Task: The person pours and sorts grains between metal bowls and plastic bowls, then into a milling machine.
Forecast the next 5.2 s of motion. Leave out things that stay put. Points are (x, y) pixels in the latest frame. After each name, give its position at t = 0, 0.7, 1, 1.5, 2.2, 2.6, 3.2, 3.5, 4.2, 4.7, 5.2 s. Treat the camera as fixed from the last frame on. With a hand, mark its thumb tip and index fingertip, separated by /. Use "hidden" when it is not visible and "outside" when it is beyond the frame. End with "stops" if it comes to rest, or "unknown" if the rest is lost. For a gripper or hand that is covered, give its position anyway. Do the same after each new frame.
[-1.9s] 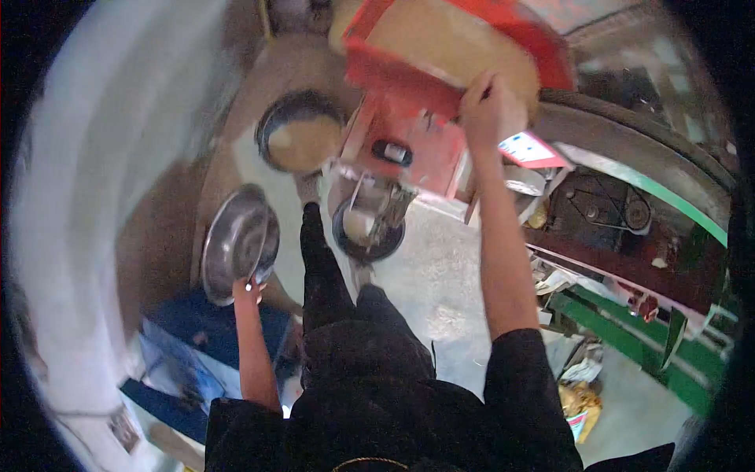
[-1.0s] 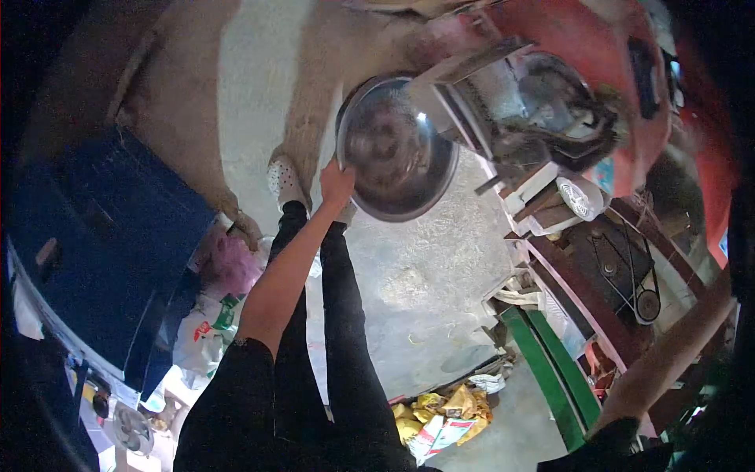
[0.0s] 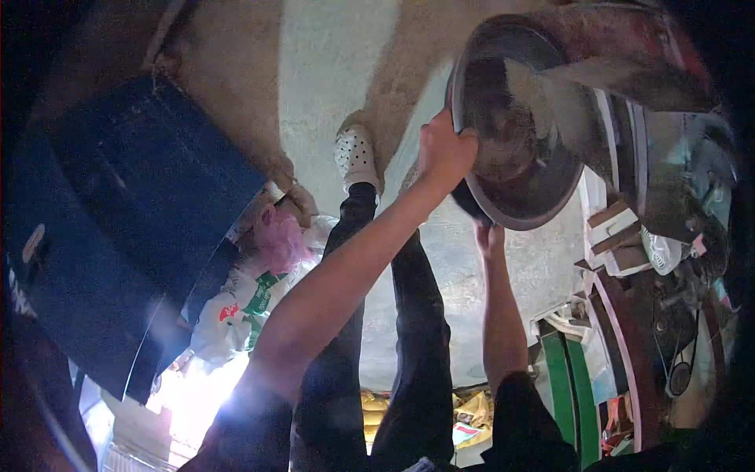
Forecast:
stainless steel bowl: (517, 124) (493, 118) (496, 103) stops
black plastic basin: (472, 203) (500, 316) (512, 357) hidden hidden hidden hidden hidden hidden hidden hidden
left hand: (467, 130)/(459, 113) (435, 119)/(421, 111) (411, 166)/(402, 159) unknown
right hand: (490, 209)/(487, 201) (471, 372)/(474, 366) (478, 410)/(481, 395) outside unknown

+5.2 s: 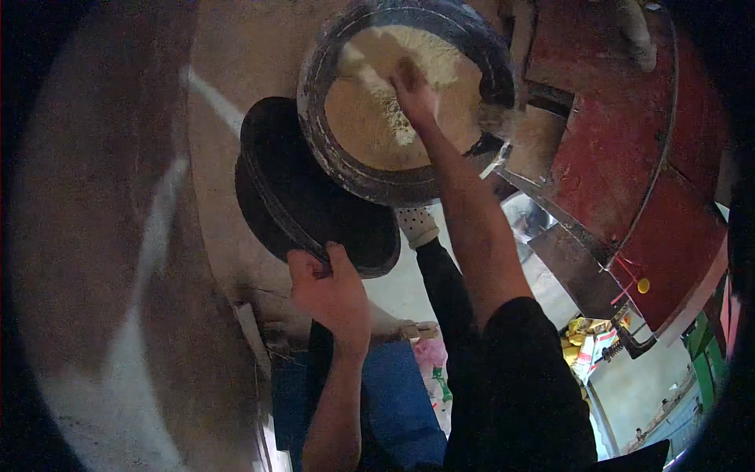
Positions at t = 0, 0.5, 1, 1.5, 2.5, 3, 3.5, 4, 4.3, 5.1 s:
stainless steel bowl: (525, 222) (525, 222) (525, 222) (525, 222) (525, 222) (525, 222) (480, 245) (478, 323) (464, 368) (519, 459)
black plastic basin: (307, 198) (317, 205) (318, 222) (326, 344) (491, 387) (536, 288) (538, 291) (527, 260) (514, 255) (517, 259)
left hand: (332, 248)/(324, 269) (347, 254)/(341, 274) (321, 260)/(315, 277) (320, 387)/(323, 398) (480, 396)/(475, 404) (499, 310)/(498, 310) (483, 271)/(474, 269) (451, 343)/(447, 337) (443, 377)/(437, 371) outside
right hand: (401, 81)/(422, 72) (424, 129)/(437, 114) (418, 146)/(412, 136) (420, 178)/(423, 166) (504, 343)/(497, 339) (537, 298)/(535, 290) (546, 292)/(543, 285) (532, 267)/(529, 259) (523, 258)/(519, 252) (575, 433)/(567, 422)

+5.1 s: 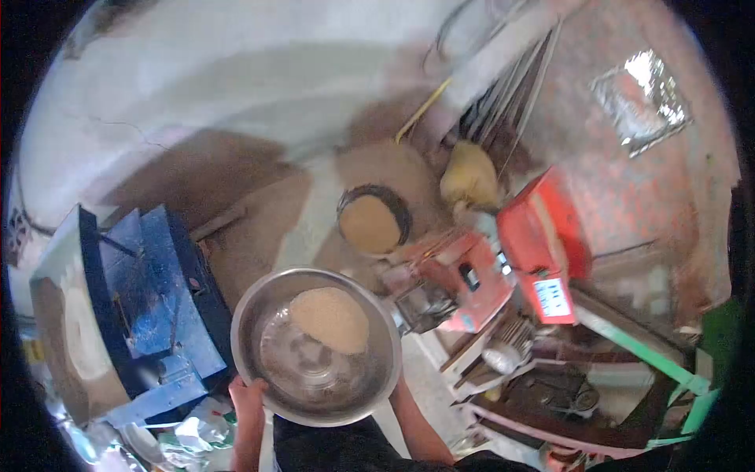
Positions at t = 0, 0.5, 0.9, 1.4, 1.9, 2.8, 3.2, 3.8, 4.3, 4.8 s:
stainless steel bowl: (316, 347) (212, 259) hidden (41, 288) (142, 308) (451, 402) (443, 322) (400, 139) (410, 146) (454, 140)
left hand: (264, 384)/(263, 372) (144, 377)/(142, 369) (87, 342)/(91, 328) (70, 350)/(74, 326) (102, 366)/(110, 339) (429, 393)/(428, 379) (422, 292)/(421, 281) (368, 114)/(366, 112) (372, 108)/(370, 106) (441, 100)/(440, 100)
right hand: (386, 353)/(378, 343) (149, 271)/(180, 187) unknown

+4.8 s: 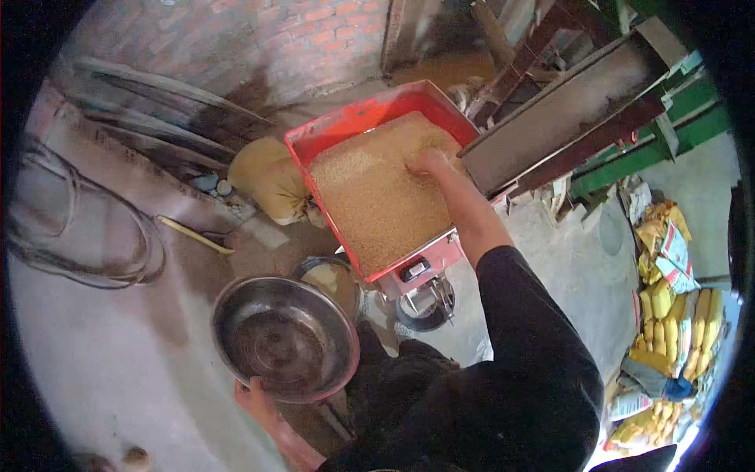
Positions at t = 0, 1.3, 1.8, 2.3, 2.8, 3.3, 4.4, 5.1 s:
stainless steel bowl: (285, 339) (259, 281) (267, 222) (266, 137) (290, 137) (289, 135) (286, 139) (284, 137)
left hand: (257, 379)/(249, 368) (224, 310)/(220, 306) (230, 235)/(224, 237) (276, 115)/(269, 123) (304, 120)/(297, 120) (300, 118)/(293, 121) stops
right hand: (408, 161)/(420, 152) (387, 154)/(393, 158) (381, 181)/(383, 185) (394, 188)/(388, 197) (404, 187)/(401, 193) (372, 153)/(376, 152) (398, 161)/(410, 148) (415, 182)/(423, 179)

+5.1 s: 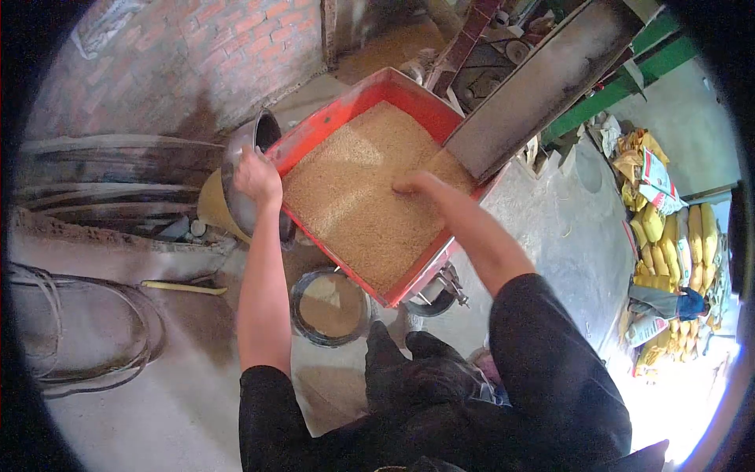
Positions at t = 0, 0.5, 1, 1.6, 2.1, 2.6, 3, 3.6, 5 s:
stainless steel bowl: (250, 171) (254, 175) (252, 265) (353, 364) (456, 349) (441, 328) (447, 299) (448, 301) (431, 295)
black plastic basin: (429, 294) (429, 294) (429, 294) (429, 294) (429, 294) (429, 294) hidden hidden (452, 342)
left hand: (259, 149)/(252, 153) (257, 150)/(249, 155) (231, 298)/(223, 304) (334, 371)/(337, 375) (428, 360)/(425, 360) (403, 323)/(398, 330) (394, 299)/(396, 304) (404, 321)/(398, 319) (431, 336)/(428, 333)
right hand: (398, 177)/(405, 171) (398, 178)/(398, 174) (387, 232)/(399, 208) (484, 353)/(488, 341) (486, 365)/(492, 365) (447, 352)/(450, 351) (453, 325)/(458, 320) (461, 323)/(461, 318) (462, 347)/(470, 347)

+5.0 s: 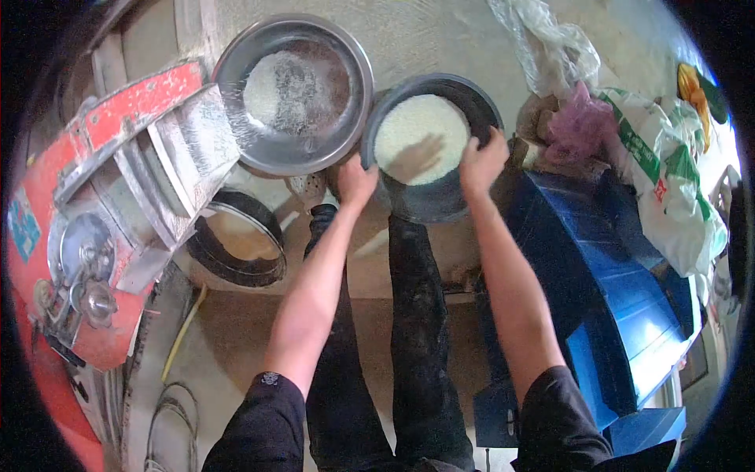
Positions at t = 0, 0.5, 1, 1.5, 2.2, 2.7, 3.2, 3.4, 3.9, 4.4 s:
black plastic basin: (432, 147) (436, 171) outside hidden hidden outside outside outside hidden hidden
left hand: (376, 164)/(368, 159) (367, 188)/(361, 175) outside unknown
right hand: (473, 139)/(493, 126) (490, 166)/(491, 167) (524, 366)/(530, 338) unknown

